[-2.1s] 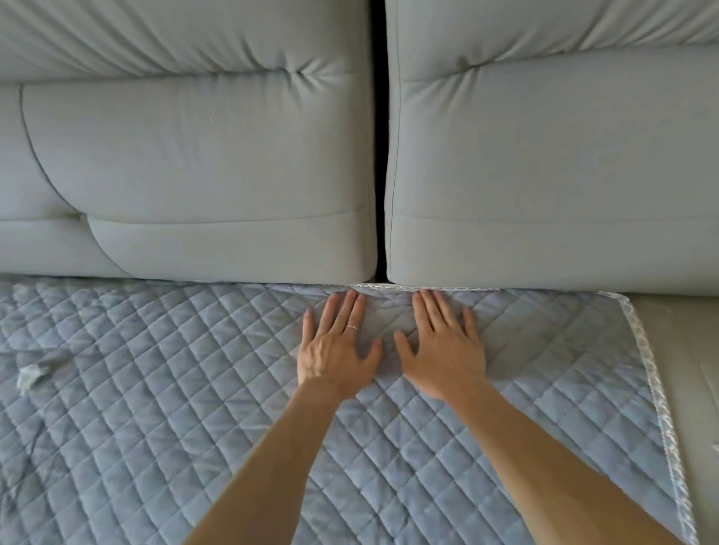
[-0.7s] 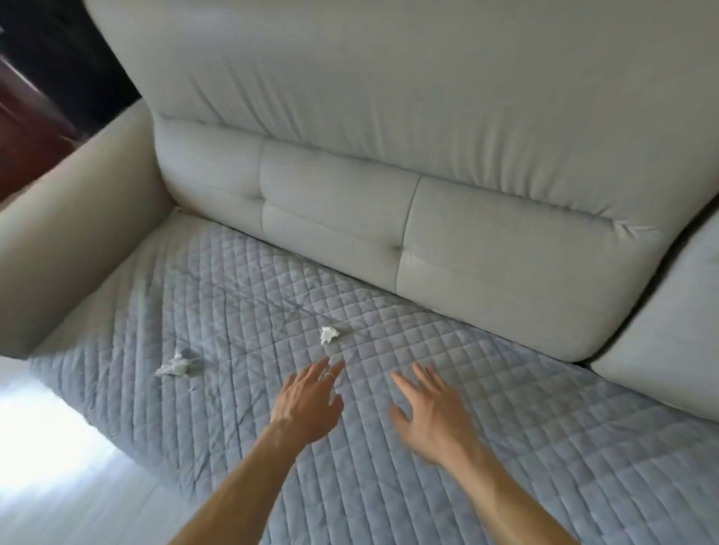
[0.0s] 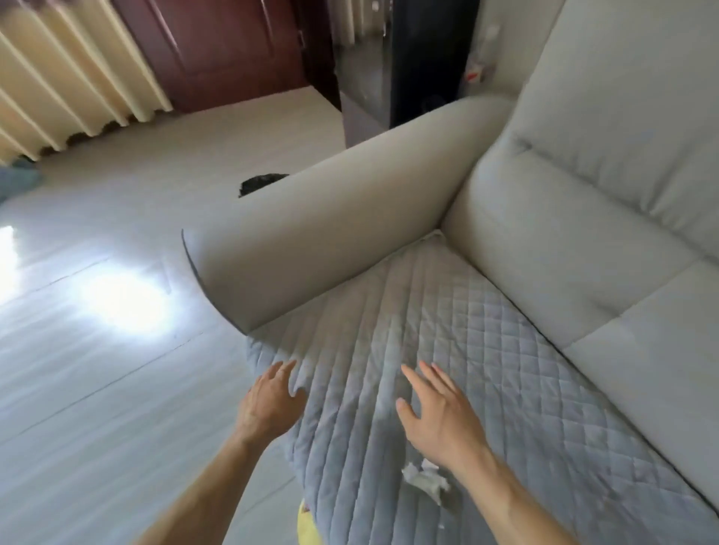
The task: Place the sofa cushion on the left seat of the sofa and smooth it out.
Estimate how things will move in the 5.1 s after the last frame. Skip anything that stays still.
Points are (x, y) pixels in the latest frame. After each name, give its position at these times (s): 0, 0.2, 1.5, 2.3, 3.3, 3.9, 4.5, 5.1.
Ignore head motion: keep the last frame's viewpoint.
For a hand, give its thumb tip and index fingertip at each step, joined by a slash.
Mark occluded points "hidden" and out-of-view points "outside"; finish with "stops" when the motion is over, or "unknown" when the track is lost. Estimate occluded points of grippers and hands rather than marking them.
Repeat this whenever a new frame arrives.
left hand: (304, 387)/(293, 357) (253, 359)/(240, 352) (256, 344)/(248, 337) (297, 331)/(299, 309) (450, 460)/(438, 421) (450, 535)/(434, 506) (424, 448)/(420, 480) (282, 242)/(249, 263)
right hand: (401, 392)/(405, 356) (311, 347)/(318, 323) (282, 344)/(282, 313) (323, 315)/(330, 290) (525, 465)/(538, 447) outside outside (379, 290)/(386, 302)

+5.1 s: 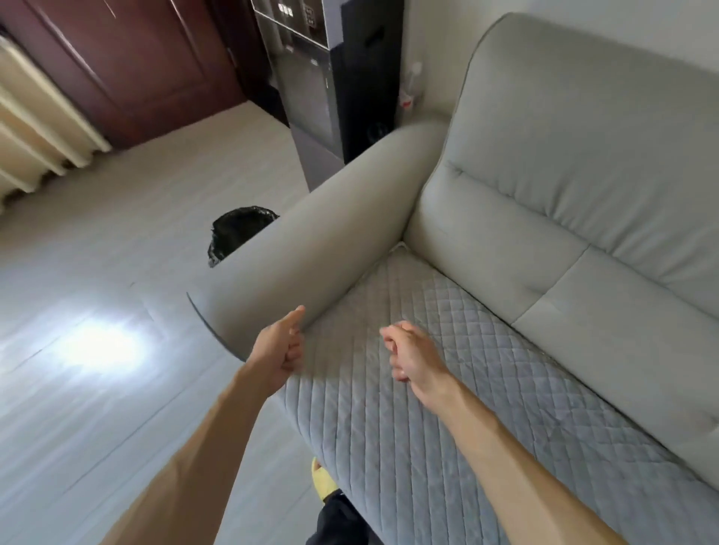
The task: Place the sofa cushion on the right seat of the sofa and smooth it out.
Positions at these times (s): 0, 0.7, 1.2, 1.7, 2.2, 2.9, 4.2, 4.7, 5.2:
left hand: (303, 309)/(286, 332) (185, 200)/(176, 200) (181, 204)/(186, 206) (205, 108)/(221, 117) outside unknown
right hand: (384, 334)/(391, 343) (230, 198)/(229, 199) (222, 195)/(229, 195) (231, 130)/(239, 132) outside unknown

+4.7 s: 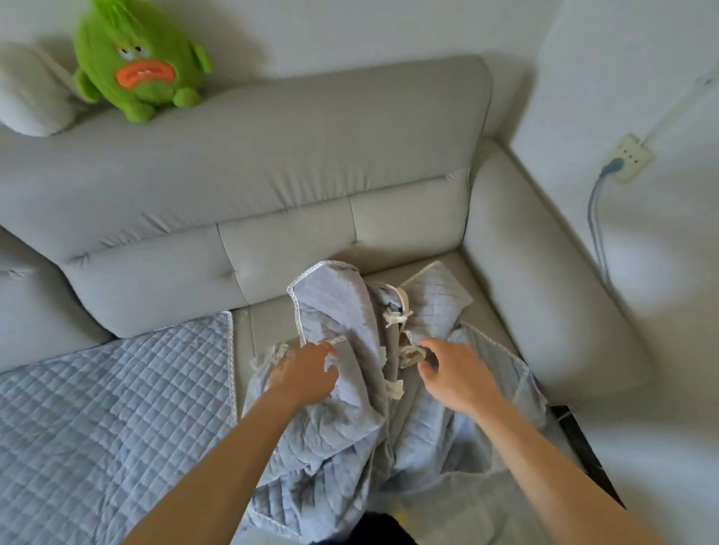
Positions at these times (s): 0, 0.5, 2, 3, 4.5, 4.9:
gray quilted sofa cushion cover with beige underside: (376, 393) (377, 379) (139, 388) (238, 386) (422, 346) (413, 340)
left hand: (334, 364)/(337, 351) (364, 338)/(349, 324) outside (224, 367)/(221, 362) (446, 289)/(441, 287) (457, 313)/(449, 296)
right hand: (418, 359)/(418, 341) (419, 329)/(423, 313) (159, 379)/(191, 347) (280, 352)/(290, 342) (515, 392)/(520, 376) (474, 345)/(485, 328)

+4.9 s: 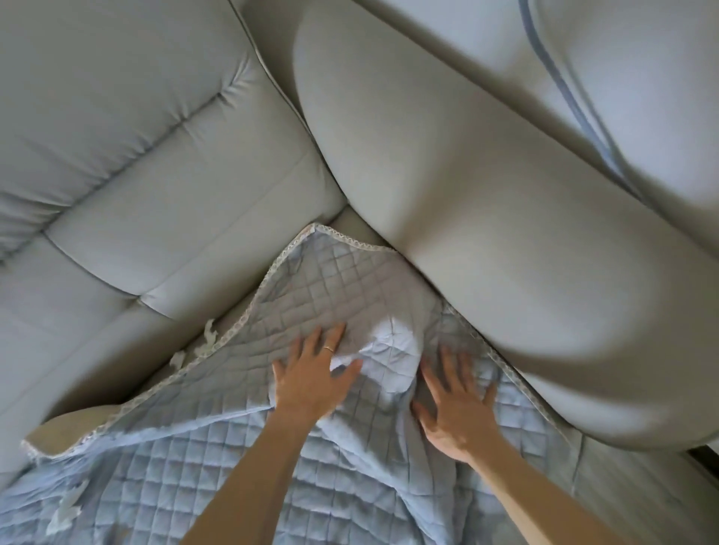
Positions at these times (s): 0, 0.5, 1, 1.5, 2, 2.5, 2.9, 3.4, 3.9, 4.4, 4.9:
gray quilted sofa cushion cover with beige underside: (298, 444) (312, 428) (283, 457) (254, 488) (203, 541) (271, 428) (244, 459) (206, 480) (204, 493) outside (276, 470)
bunch of white tissue scraps: (207, 339) (207, 339) (207, 339) (207, 339) (207, 339) (207, 339) (207, 339) (207, 339) (203, 351) outside hidden
left hand: (356, 356)/(340, 321) (288, 335)/(304, 299) (335, 407)/(295, 374) (302, 441)/(292, 413) (273, 424)/(277, 434) (274, 332)/(235, 302) (295, 369)/(318, 340) (228, 343)/(197, 325) (202, 355)/(204, 346) (171, 527)/(186, 502) (311, 345)/(326, 308)
right hand: (412, 397)/(423, 350) (435, 433)/(427, 361) (389, 424)/(405, 369) (374, 487)/(347, 425) (347, 456)/(363, 433) (355, 322)/(391, 283) (338, 343)/(306, 320) (253, 366)/(305, 343) (266, 366)/(309, 341) (277, 396)/(305, 366) (398, 356)/(435, 325)

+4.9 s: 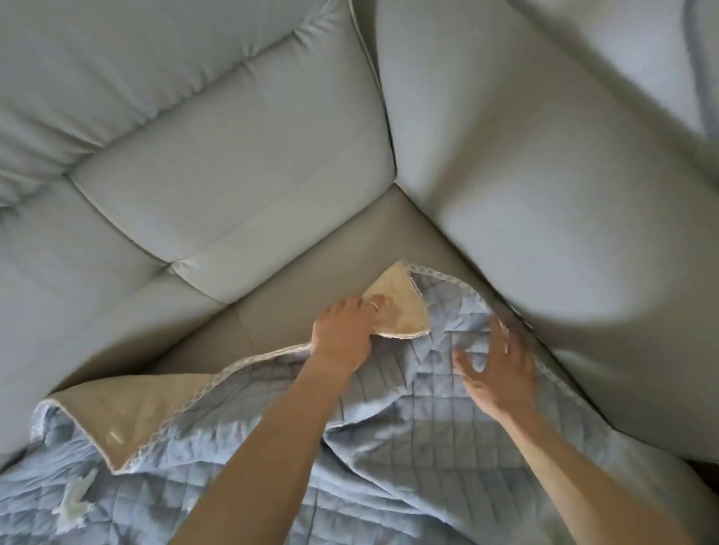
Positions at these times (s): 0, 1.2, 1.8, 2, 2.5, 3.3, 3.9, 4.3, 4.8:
gray quilted sofa cushion cover with beige underside: (326, 461) (374, 369) (362, 348) (362, 350) (360, 345) (377, 349) (357, 395) (390, 422) (416, 478)
left hand: (364, 331)/(381, 293) (402, 261)/(394, 244) (387, 245)/(396, 210) (419, 271)/(412, 239) (416, 245)/(407, 216) (416, 230)/(409, 203) (497, 399)/(492, 348) (563, 441)/(542, 388) (563, 439)/(546, 391)
right hand: (455, 350)/(492, 321) (473, 356)/(493, 330) (429, 328)/(447, 304) (439, 334)/(470, 305) (447, 333)/(464, 306) (426, 286)/(443, 254) (555, 444)/(576, 418) (579, 449)/(608, 439) (577, 457)/(599, 446)

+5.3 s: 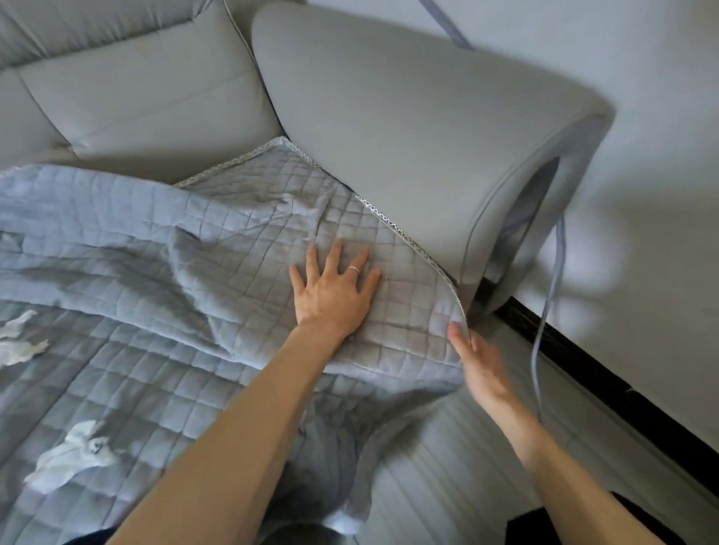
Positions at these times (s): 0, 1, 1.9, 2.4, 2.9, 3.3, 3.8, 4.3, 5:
gray quilted sofa cushion cover with beige underside: (191, 354) (207, 347) (228, 300) (226, 324) (92, 392) (51, 430) (90, 405) (159, 374) (176, 362)
left hand: (378, 268)/(365, 246) (419, 271)/(396, 238) (377, 229)/(379, 209) (391, 285)/(371, 245) (239, 361)/(259, 332) (205, 362)/(214, 356) (302, 303)/(291, 268) (378, 297)/(349, 255) (390, 280)/(356, 244)
right hand: (446, 322)/(443, 340) (471, 290)/(470, 317) (400, 283)/(409, 263) (418, 307)/(420, 280) (373, 321)/(385, 280) (308, 321)/(327, 277) (340, 340)/(354, 297) (442, 323)/(450, 321) (459, 288)/(460, 297)

